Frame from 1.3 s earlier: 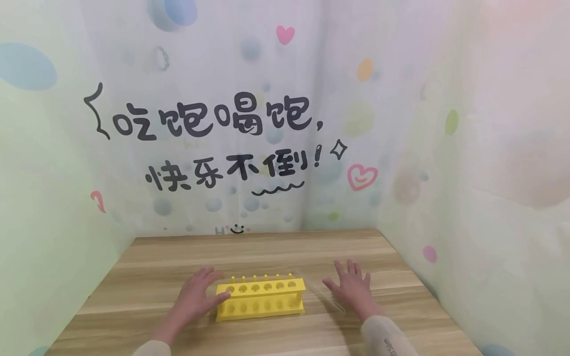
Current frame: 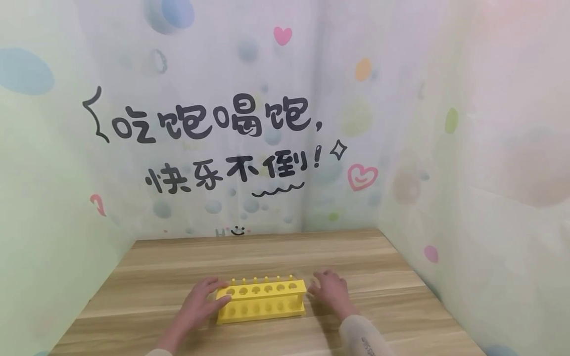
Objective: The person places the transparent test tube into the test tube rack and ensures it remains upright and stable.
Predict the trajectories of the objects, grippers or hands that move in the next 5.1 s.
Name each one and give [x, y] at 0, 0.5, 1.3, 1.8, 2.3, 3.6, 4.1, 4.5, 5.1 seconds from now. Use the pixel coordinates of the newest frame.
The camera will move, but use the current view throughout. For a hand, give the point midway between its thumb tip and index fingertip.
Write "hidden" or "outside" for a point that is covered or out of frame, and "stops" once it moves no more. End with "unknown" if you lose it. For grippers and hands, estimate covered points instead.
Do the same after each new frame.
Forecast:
transparent test tube: [314, 296] [313, 294] [312, 272] [319, 265] [311, 252] [299, 245] [296, 250] [296, 260] [294, 270]
right hand: [311, 280] [311, 285] [313, 275] [312, 263] [311, 252] [296, 243] [292, 251] [292, 258] [291, 268]

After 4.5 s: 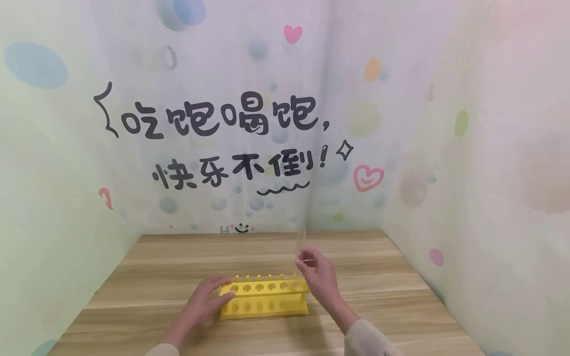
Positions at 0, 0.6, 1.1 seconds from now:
transparent test tube: [300, 259] [298, 269] [297, 276]
right hand: [296, 257] [295, 267] [294, 272]

